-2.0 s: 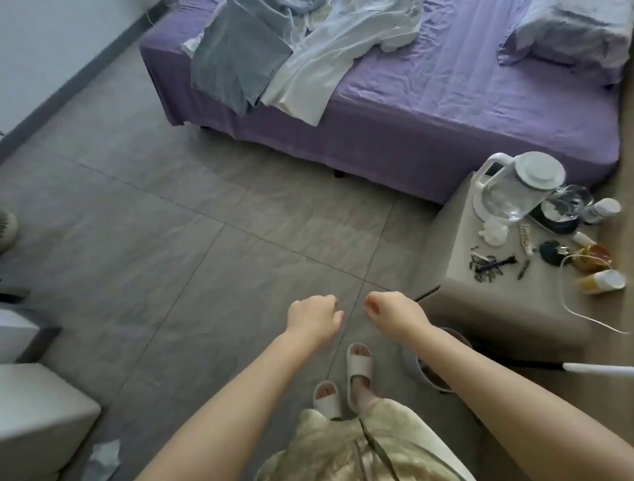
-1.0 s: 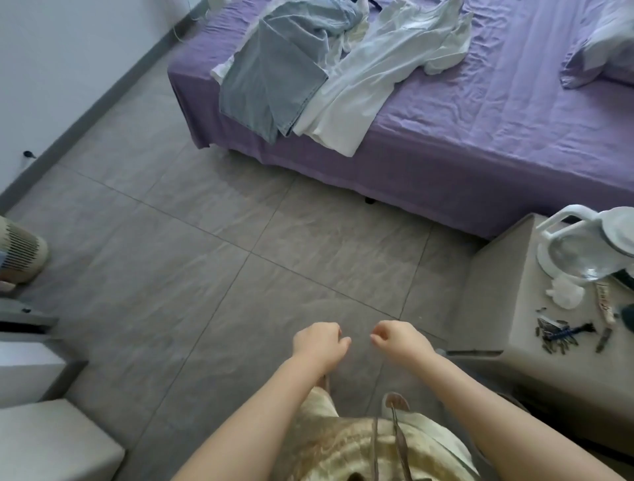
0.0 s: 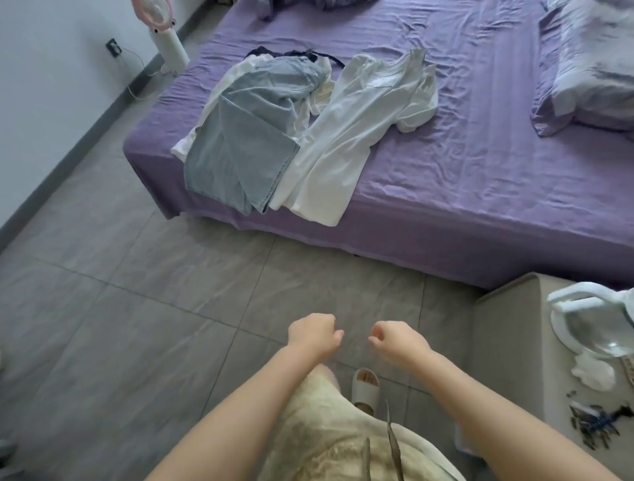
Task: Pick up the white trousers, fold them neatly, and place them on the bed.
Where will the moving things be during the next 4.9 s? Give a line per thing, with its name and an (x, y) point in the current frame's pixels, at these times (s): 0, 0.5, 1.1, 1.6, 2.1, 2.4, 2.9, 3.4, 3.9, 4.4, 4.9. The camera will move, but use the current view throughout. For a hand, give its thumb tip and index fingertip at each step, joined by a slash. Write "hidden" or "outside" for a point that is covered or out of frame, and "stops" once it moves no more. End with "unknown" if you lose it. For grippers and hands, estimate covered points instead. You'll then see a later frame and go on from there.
white trousers: (347, 134) (347, 134) (347, 134) (347, 134) (347, 134) (347, 134) (347, 134) (347, 134) (347, 134) (347, 134) (372, 115)
left hand: (339, 326)/(330, 325) (309, 252)/(303, 257) (307, 202)/(303, 208) (357, 169)/(350, 177) (385, 145)/(377, 154) (392, 133)/(384, 141) (412, 120)/(403, 128) (413, 98)/(405, 107) (405, 76)/(400, 86) (407, 66)/(401, 67) (399, 65)/(400, 65)
right hand: (370, 332)/(372, 336) (345, 262)/(346, 267) (342, 212)/(344, 217) (390, 183)/(390, 189) (411, 158)/(412, 166) (418, 142)/(418, 148) (444, 125)/(442, 133) (430, 102)/(428, 110) (420, 77)/(422, 80) (418, 60)/(422, 59) (417, 49)/(417, 52)

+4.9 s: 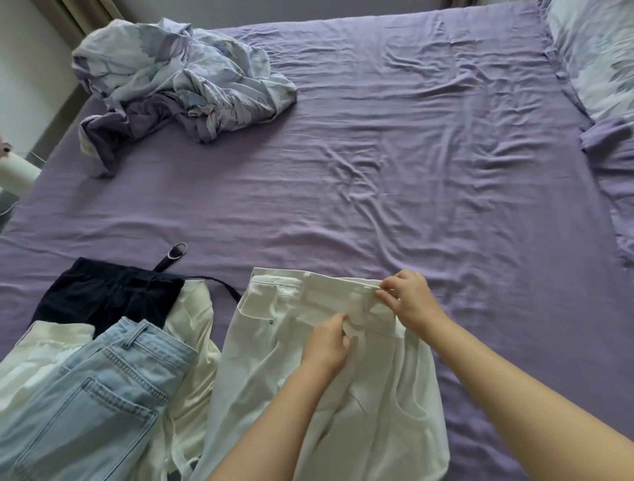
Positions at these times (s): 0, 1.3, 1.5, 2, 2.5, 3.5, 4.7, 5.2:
white trousers: (312, 382) outside hidden hidden hidden hidden hidden outside

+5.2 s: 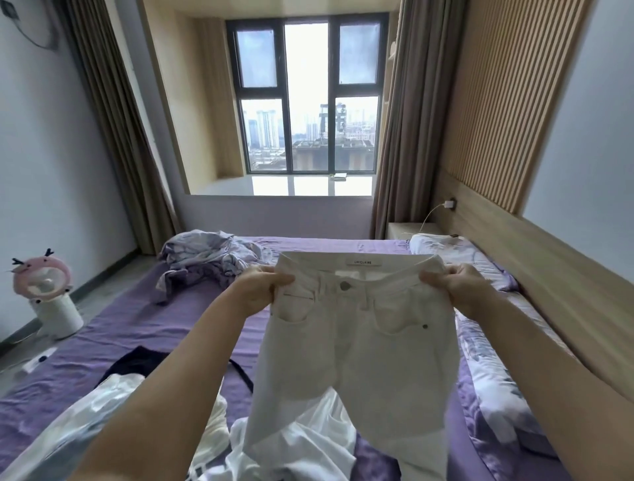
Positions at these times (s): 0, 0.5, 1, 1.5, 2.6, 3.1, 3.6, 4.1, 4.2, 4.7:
white trousers: (355, 367) (351, 366) (367, 322) (355, 303) (349, 268) (341, 248) (334, 301) (325, 329) (308, 317) (288, 294)
left hand: (293, 282)/(296, 278) (290, 272)/(290, 268) (294, 236)/(295, 233) (287, 194)/(277, 202) (328, 163)/(333, 154) (279, 181)/(284, 193) (319, 177)/(323, 157) (353, 185)/(307, 219) (361, 177)/(307, 200) (330, 154)/(271, 167)
right hand: (419, 279)/(420, 282) (419, 279)/(409, 265) (438, 225)/(449, 221) (447, 200)/(456, 199) (379, 213)/(405, 192) (360, 181)/(364, 178) (323, 226)/(333, 234) (340, 277)/(343, 260) (352, 290)/(348, 279) (353, 259)/(354, 240)

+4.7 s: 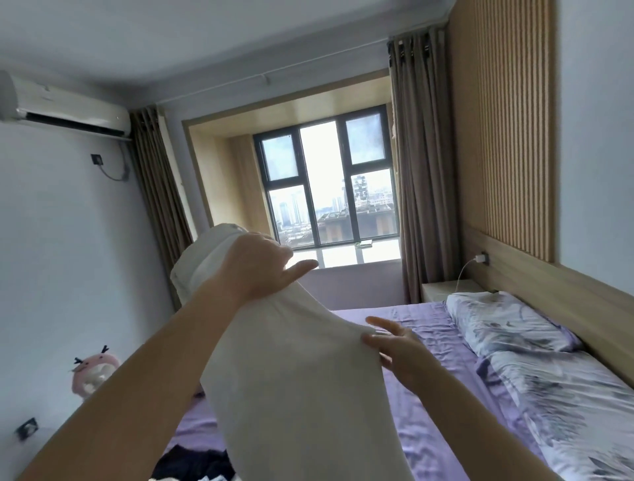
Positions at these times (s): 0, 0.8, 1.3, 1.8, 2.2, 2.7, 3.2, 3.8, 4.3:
white trousers: (297, 382) (384, 407) outside outside outside outside outside outside outside
left hand: (315, 256)/(273, 268) (372, 342)/(323, 315) (353, 451)/(305, 448) outside outside outside outside outside outside
right hand: (359, 339)/(360, 319) (443, 338)/(473, 356) (411, 439)/(430, 445) outside outside outside outside outside outside

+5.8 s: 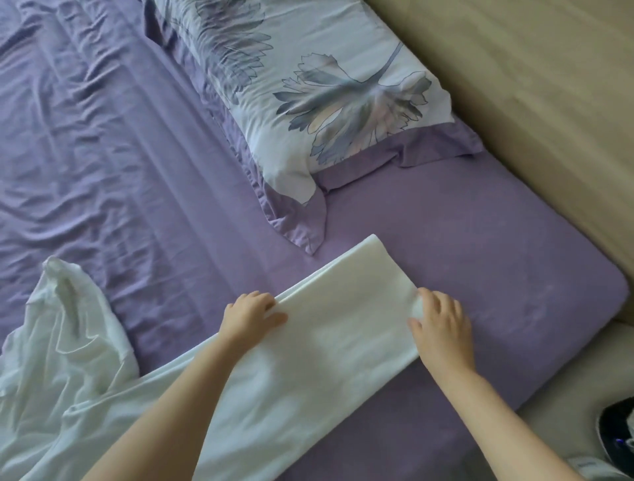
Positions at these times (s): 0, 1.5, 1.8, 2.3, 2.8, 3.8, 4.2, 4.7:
white trousers: (263, 392) (227, 413) (227, 413) (227, 413) (207, 408) (310, 338) (312, 340) (304, 351)
left hand: (284, 309)/(271, 310) outside outside outside outside outside/(156, 451) (192, 473)/(169, 431) (141, 467)/(73, 470)
right hand: (412, 327)/(422, 301) outside/(97, 456) outside/(73, 446) outside outside (213, 447)/(217, 419) (213, 444)/(227, 378) (196, 444)/(202, 394)

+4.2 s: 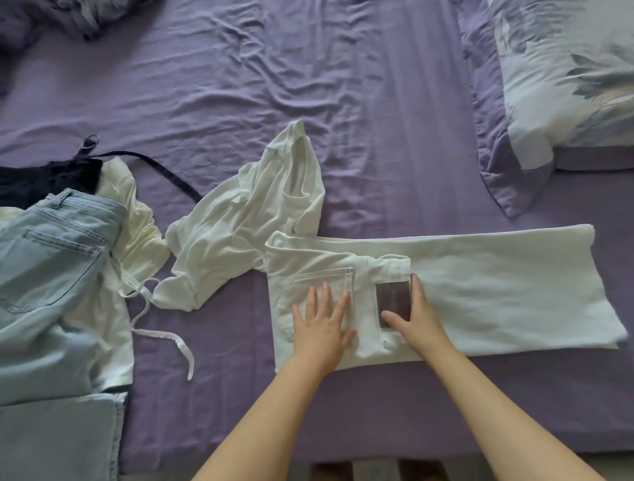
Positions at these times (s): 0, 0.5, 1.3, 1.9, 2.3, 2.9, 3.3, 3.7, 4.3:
white trousers: (431, 296) (420, 298) (486, 292) (502, 285) (502, 287) (530, 290) (530, 286) (506, 296) (546, 292)
left hand: (352, 325)/(344, 288) (316, 300)/(268, 276) (445, 224)/(454, 243) (453, 306)/(442, 281) (473, 312)/(455, 293) (490, 328)/(486, 295) (472, 338)/(470, 343) (451, 311)/(439, 299) (467, 296)/(460, 294)
right hand: (383, 313)/(405, 275) (354, 309)/(379, 276) (493, 258)/(445, 264) (600, 272)/(595, 269) (548, 283)/(567, 253) (437, 230)/(468, 230) (429, 217)/(440, 220) (555, 273)/(594, 251) (629, 277)/(628, 276)

